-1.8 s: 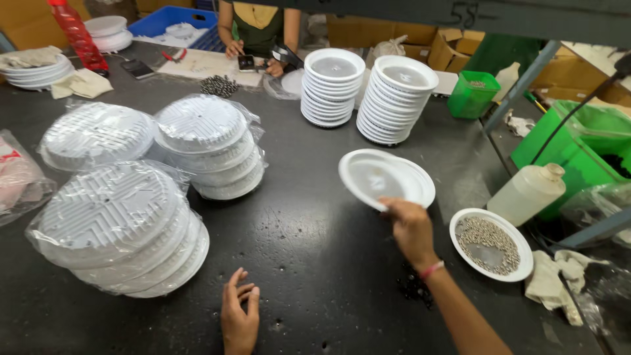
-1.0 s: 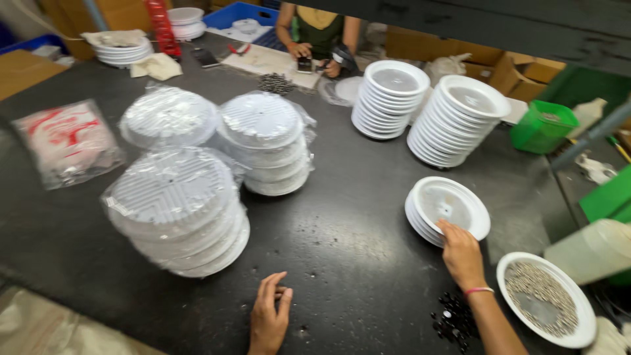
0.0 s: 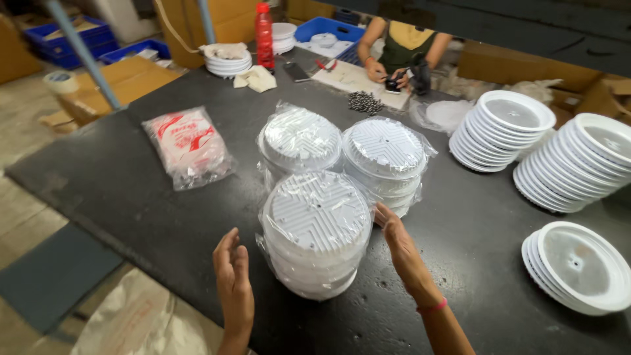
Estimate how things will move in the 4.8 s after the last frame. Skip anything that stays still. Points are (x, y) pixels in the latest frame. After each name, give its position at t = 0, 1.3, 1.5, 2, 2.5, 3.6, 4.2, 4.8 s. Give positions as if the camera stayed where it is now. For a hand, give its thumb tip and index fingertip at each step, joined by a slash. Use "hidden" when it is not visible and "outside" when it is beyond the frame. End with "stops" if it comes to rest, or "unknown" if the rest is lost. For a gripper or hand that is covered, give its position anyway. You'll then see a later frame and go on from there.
white ribbed round lamp housing: (317, 211) (448, 330) (471, 337) (498, 351) outside (517, 350) outside outside
white ribbed round lamp housing: hidden hidden hidden (502, 354) outside (519, 347) outside outside
clear plastic bag: (317, 214) (452, 325) (473, 338) (505, 352) outside (522, 348) outside outside
left hand: (239, 250)/(236, 233) (442, 327)/(443, 296) (477, 335)/(467, 300) (499, 306)/(497, 283) (523, 340)/(520, 331) outside/(487, 306) (487, 347)/(466, 306) outside
right hand: (391, 223)/(378, 205) (483, 334)/(468, 300) (493, 335)/(484, 301) (519, 329)/(503, 291) (514, 348)/(505, 344) outside/(535, 306) outside outside

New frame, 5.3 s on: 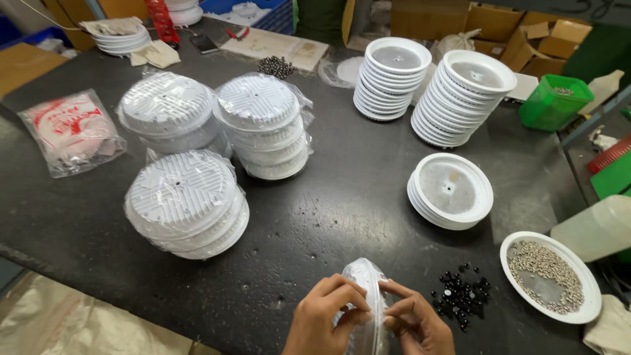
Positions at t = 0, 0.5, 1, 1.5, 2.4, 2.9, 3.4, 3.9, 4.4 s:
white ribbed round lamp housing: (360, 306) (356, 309) (355, 306) (356, 305) (357, 290) (334, 285) (328, 276) (326, 276) (320, 279)
white ribbed round lamp housing: (378, 308) (377, 310) (375, 307) (376, 306) (372, 290) (353, 285) (345, 276) (342, 274) (337, 278)
clear plastic bag: (367, 306) (364, 309) (363, 305) (363, 305) (362, 287) (341, 283) (334, 275) (331, 274) (328, 278)
left hand: (364, 313)/(361, 309) (357, 311)/(348, 289) (363, 316)/(360, 309) (365, 312)/(357, 299) (352, 287)/(348, 290) (346, 301)/(344, 278) (332, 297)/(325, 295) (322, 305)/(326, 276) (308, 293)/(309, 287)
right hand: (386, 317)/(389, 317) (399, 305)/(394, 284) (381, 309)/(376, 305) (382, 311)/(377, 293) (379, 307)/(381, 278) (360, 305)/(359, 266) (354, 304)/(351, 297) (349, 291)/(350, 289) (341, 298)/(345, 294)

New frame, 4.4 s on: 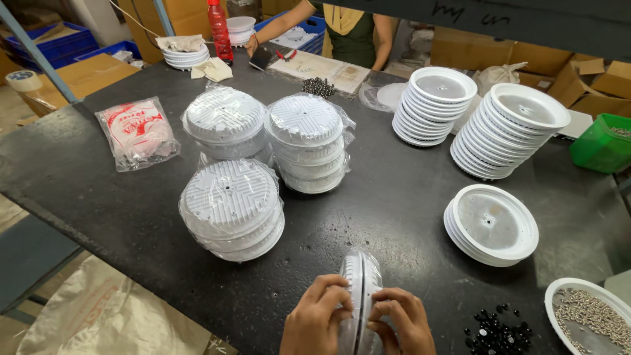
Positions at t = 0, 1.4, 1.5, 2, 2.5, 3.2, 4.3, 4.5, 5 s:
white ribbed round lamp housing: (353, 299) (352, 313) (349, 315) (349, 319) (354, 320) (356, 327) (361, 333) (367, 332) (411, 315)
white ribbed round lamp housing: (371, 301) (364, 314) (361, 316) hidden hidden hidden hidden hidden hidden
clear plastic bag: (361, 299) (361, 306) (359, 309) (349, 314) (361, 316) (366, 323) (377, 326) (359, 315) (311, 318)
left hand: (342, 311)/(344, 305) (325, 289)/(320, 293) (330, 287)/(326, 291) (380, 311)/(381, 308) (394, 336)/(392, 334) outside (323, 298)/(325, 306) (307, 286)/(310, 292) (290, 305)/(277, 281)
right hand: (371, 322)/(377, 318) (411, 315)/(411, 320) (411, 317)/(410, 322) (390, 326)/(386, 313) (421, 341)/(429, 298) (408, 332)/(411, 307) (402, 305)/(394, 303) (413, 314)/(408, 300) (467, 313)/(455, 307)

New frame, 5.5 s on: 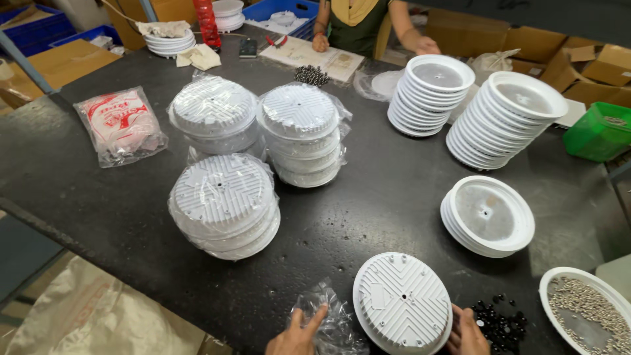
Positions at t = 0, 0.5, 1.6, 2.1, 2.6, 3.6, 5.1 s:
white ribbed round lamp housing: (402, 299) (395, 282) hidden (394, 295) (394, 295) (406, 301) (403, 300)
clear plastic bag: (323, 323) (179, 326) hidden hidden hidden hidden hidden
left hand: (308, 346)/(326, 308) (158, 313)/(170, 303) (93, 283)/(80, 278) (29, 244)/(8, 243) unknown
right hand: (468, 305)/(447, 301) (383, 272)/(379, 268) (206, 292)/(204, 289) (196, 298)/(196, 294) (225, 332)/(223, 328) (474, 310)/(474, 303) (424, 302)/(423, 290)

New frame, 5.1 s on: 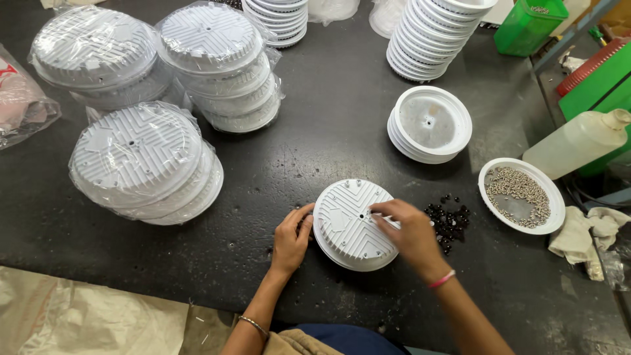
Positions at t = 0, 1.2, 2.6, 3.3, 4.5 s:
white ribbed round lamp housing: (358, 220) (355, 219) (376, 222) (443, 121) (437, 117)
small black grommet: (372, 214) (360, 216) (376, 217) hidden (435, 117)
left hand: (311, 216)/(314, 204) (311, 217)/(313, 205) (324, 226)/(326, 214) (305, 215)/(306, 205) (305, 212)/(308, 207)
right hand: (378, 218)/(376, 207) (373, 229)/(363, 215) (423, 222)/(409, 217) (454, 156)/(455, 145) (417, 152)/(424, 140)

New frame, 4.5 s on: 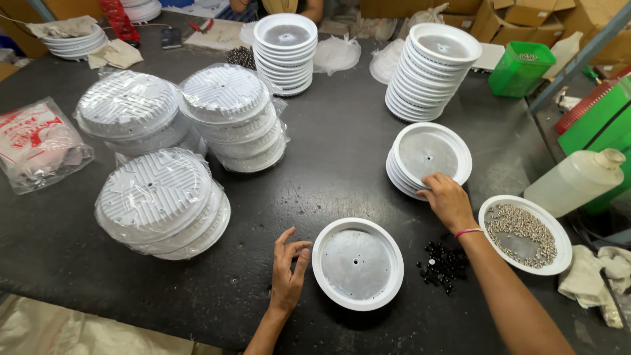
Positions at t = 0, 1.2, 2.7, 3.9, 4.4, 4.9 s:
white ribbed round lamp housing: (357, 263) (344, 261) (357, 258) (350, 274) (348, 274) (343, 275)
small black grommet: hidden hidden hidden (444, 237) (372, 257) (351, 268)
left hand: (305, 250)/(309, 244) (284, 256)/(287, 250) (294, 243)/(321, 242) (304, 256)/(312, 253) (305, 252)/(317, 250) (304, 251)/(317, 249)
right hand: (415, 190)/(421, 179) (315, 286)/(310, 274) (413, 255)/(400, 246) (445, 240)/(446, 236) (378, 259)/(379, 253) (354, 272)/(356, 268)

